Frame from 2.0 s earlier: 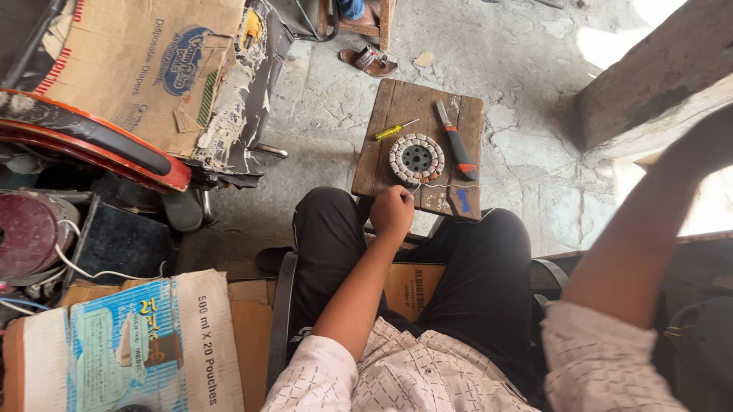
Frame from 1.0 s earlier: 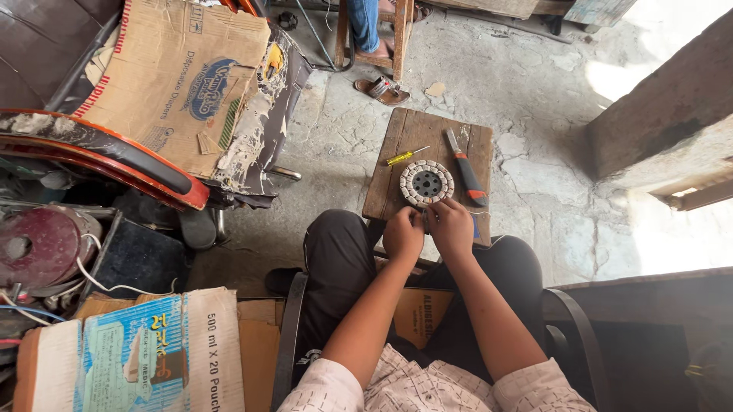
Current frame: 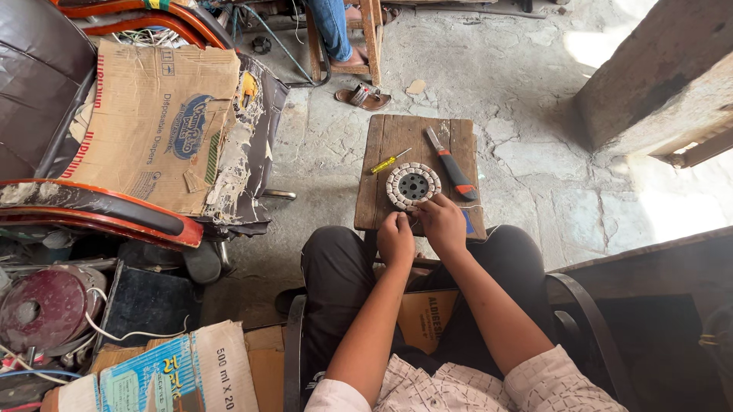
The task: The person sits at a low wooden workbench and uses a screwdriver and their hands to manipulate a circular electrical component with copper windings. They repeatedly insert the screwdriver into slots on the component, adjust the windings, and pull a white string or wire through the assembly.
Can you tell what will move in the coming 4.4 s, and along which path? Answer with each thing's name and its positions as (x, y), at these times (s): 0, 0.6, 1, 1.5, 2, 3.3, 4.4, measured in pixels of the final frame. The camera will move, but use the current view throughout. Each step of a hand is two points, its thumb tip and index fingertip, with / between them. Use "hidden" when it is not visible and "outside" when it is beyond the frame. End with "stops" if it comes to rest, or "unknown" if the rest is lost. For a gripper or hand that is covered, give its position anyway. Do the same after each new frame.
white string: (412, 212) (416, 214) (417, 214) (424, 209) (420, 208) (429, 210) (491, 205)
left hand: (403, 212)/(405, 217) (399, 211)/(406, 220) (406, 212)/(407, 220) (418, 218)/(412, 203) (406, 214)/(404, 213) (410, 211)/(410, 211) (382, 204)/(386, 227)
right hand: (417, 212)/(419, 206) (427, 209)/(428, 207) (418, 217)/(428, 206) (434, 202)/(433, 205) (426, 211)/(433, 194) (439, 200)/(437, 201) (626, 192)/(626, 208)

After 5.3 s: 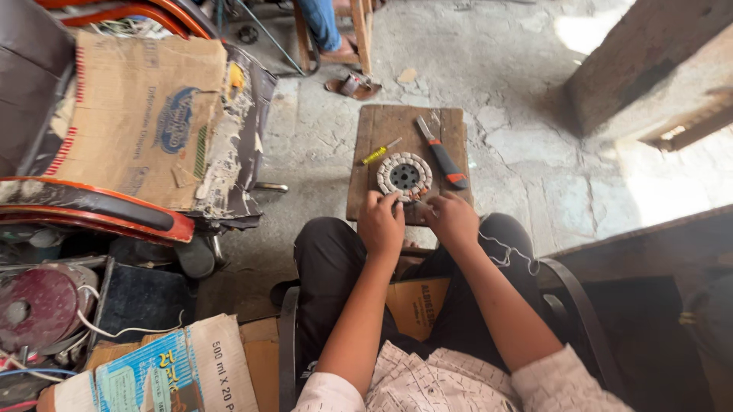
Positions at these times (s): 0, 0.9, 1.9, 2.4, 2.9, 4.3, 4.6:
white string: (499, 250) (500, 252) (495, 249) (491, 246) (501, 255) (386, 198) (392, 216)
left hand: (401, 206)/(396, 196) (405, 199)/(404, 199) (368, 190)/(369, 196) (378, 189)/(380, 194) (415, 204)/(402, 198) (353, 197)/(360, 197) (379, 229)/(382, 222)
right hand: (423, 210)/(429, 205) (425, 207)/(431, 204) (414, 203)/(420, 199) (408, 204)/(411, 202) (426, 207)/(431, 205) (430, 212)/(436, 204) (396, 219)/(395, 203)

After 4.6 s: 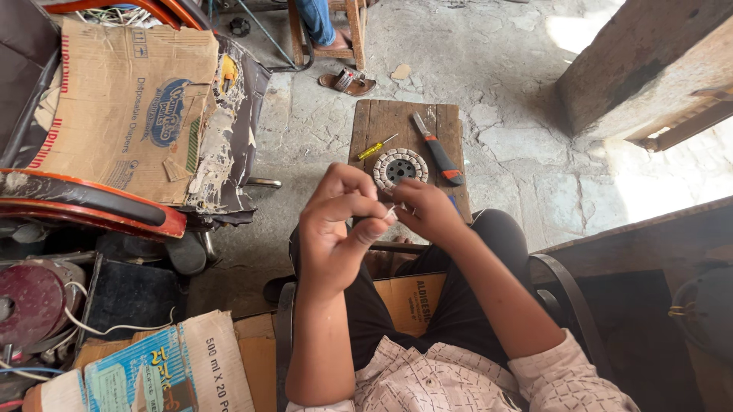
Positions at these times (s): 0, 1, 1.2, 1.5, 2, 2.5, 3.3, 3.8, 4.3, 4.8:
white string: (391, 212) (481, 231) stops
left hand: (382, 223)/(383, 217) (393, 196)/(392, 190) (385, 193)/(384, 190) (395, 195)/(393, 190) (401, 197)/(406, 189) (378, 185)/(377, 184) (372, 181)/(371, 181) stops
right hand: (393, 215)/(392, 199) (485, 209)/(493, 187) (411, 207)/(412, 199) (407, 209)/(411, 207) (407, 208)/(412, 206) (407, 205)/(414, 204) (407, 198)/(417, 196) (405, 196)/(409, 196) (404, 197)/(410, 197) (409, 201)/(417, 202)

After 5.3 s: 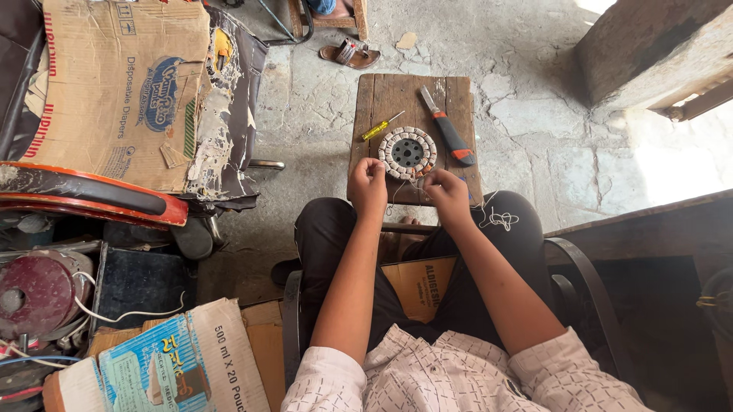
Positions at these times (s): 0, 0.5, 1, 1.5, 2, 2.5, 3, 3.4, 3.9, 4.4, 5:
white string: (495, 217) (494, 217) (423, 192) (428, 191) (486, 203) (428, 192) (431, 194) (426, 191) (494, 217) stops
left hand: (382, 163)/(380, 165) (384, 165)/(382, 167) (391, 163)/(389, 165) (390, 163)/(388, 165) (400, 173)/(398, 170) (406, 178)/(406, 170) (403, 180)/(405, 178) (378, 163)/(377, 163) (363, 157)/(365, 158) (364, 158)/(365, 160) (369, 159)/(371, 162)
right hand: (424, 181)/(424, 181) (409, 182)/(413, 174) (438, 197)/(445, 196) (432, 182)/(435, 181) (603, 229)/(583, 215) (574, 205)/(600, 184) (440, 221)/(448, 216) (434, 200)/(440, 197) (405, 173)/(413, 176) stops

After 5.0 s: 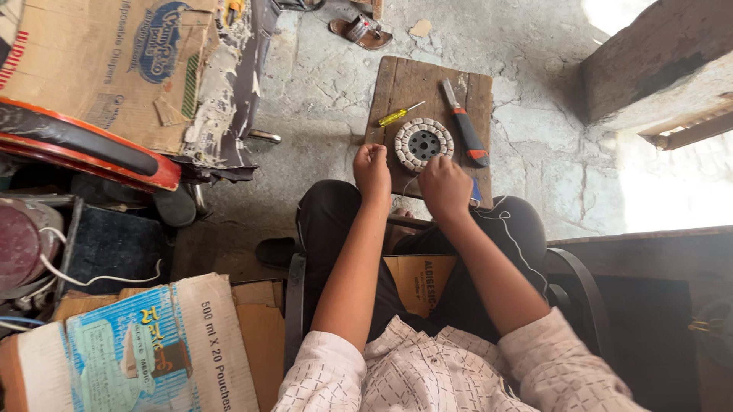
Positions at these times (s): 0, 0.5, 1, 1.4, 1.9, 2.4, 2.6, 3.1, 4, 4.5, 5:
white string: (504, 222) (503, 221) (502, 220) (504, 221) (502, 220) (503, 221) (503, 220) (502, 219) (473, 149) (434, 189) (426, 205)
left hand: (382, 146)/(384, 149) (382, 144)/(382, 149) (382, 144)/(384, 148) (382, 144)/(385, 150) (384, 145)/(385, 151) (385, 145)/(387, 152) (384, 146)/(387, 152) (385, 145)/(387, 151) (389, 143)/(390, 149) (392, 145)/(392, 150) (419, 168)/(420, 162)
right hand: (425, 167)/(432, 171) (436, 166)/(442, 169) (423, 176)/(431, 174) (429, 172)/(439, 170) (431, 171)/(434, 170) (438, 182)/(449, 180) (429, 176)/(442, 169) (440, 167)/(441, 170) outside (732, 180)/outside (448, 212)/(449, 205)

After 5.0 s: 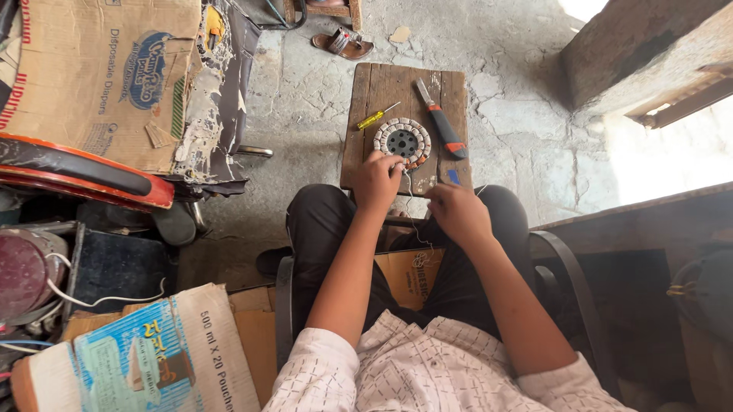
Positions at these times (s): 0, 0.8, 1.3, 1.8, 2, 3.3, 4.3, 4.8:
white string: (410, 200) (408, 202) (411, 212) (415, 218) (405, 186) (422, 166) (496, 217) (500, 220)
left hand: (401, 166)/(401, 160) (395, 163)/(393, 160) (406, 169)/(406, 165) (400, 166)/(396, 181) (360, 152)/(362, 180) (400, 166)/(400, 159) (369, 156)/(367, 155) (380, 160)/(378, 138)
right hand: (431, 205)/(431, 198) (423, 197)/(428, 194) (422, 197)/(426, 195) (422, 197)/(426, 194) (421, 197)/(426, 195) (720, 109)/(683, 94) (427, 179)/(433, 170) (416, 174)/(426, 156)

